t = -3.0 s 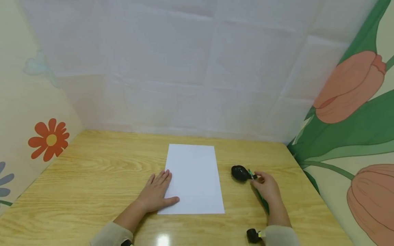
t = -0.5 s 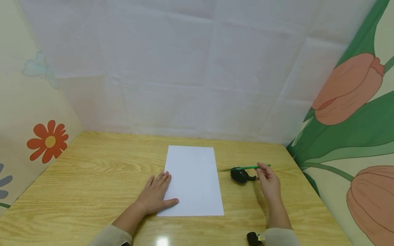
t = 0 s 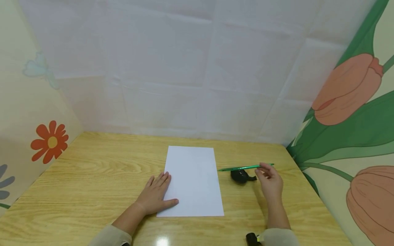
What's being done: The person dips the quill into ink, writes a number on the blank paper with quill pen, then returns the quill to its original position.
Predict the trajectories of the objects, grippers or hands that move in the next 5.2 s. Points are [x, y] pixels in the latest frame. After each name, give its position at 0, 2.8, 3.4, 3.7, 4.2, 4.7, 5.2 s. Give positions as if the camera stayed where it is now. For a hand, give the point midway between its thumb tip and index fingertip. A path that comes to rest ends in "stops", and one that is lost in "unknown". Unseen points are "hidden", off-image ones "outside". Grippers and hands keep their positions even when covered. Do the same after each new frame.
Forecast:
green feather quill pen: [246, 167] [275, 181] [268, 179] [263, 178] [263, 178] [265, 177] [243, 173]
right hand: [251, 167] [244, 169] [238, 171] [235, 174] [235, 177] [235, 168] [215, 165]

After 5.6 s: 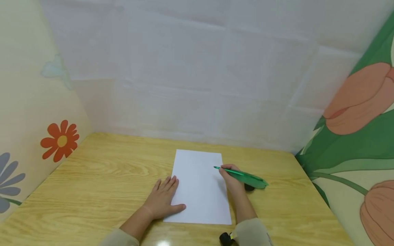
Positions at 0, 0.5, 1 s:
green feather quill pen: [241, 176] [234, 169] [227, 163]
right hand: [213, 168] [208, 164] [203, 160]

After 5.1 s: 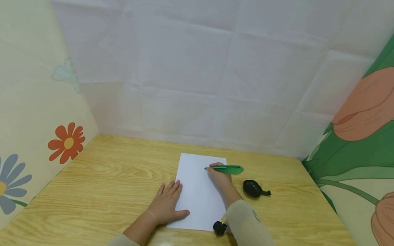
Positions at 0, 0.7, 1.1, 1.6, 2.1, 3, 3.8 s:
right hand: [202, 168] [200, 169] [199, 169] [198, 170] [197, 171] [195, 172] [195, 174]

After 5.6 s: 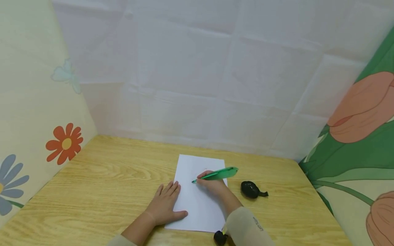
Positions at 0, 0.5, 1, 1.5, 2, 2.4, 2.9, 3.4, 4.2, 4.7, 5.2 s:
green feather quill pen: [215, 176] [215, 176] [215, 178] [215, 179] [216, 180] [216, 181] [217, 183] [218, 184] [220, 186] stops
right hand: [191, 179] [190, 181] [190, 183] [191, 185] [191, 187] [191, 189] [191, 190] [192, 192] [194, 195] stops

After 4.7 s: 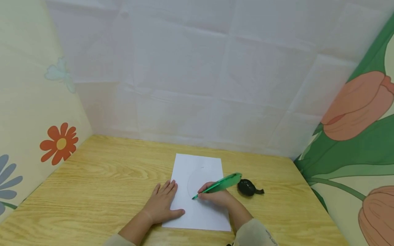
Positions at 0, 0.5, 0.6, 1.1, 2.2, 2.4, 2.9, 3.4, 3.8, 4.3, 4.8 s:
green feather quill pen: [217, 186] [219, 186] [219, 187] [221, 187] [225, 187] [226, 187] [229, 187] [231, 185] [231, 184] stops
right hand: [191, 195] [193, 196] [193, 196] [195, 197] [199, 197] [200, 197] [203, 195] [205, 193] [206, 192] [206, 190] [207, 188]

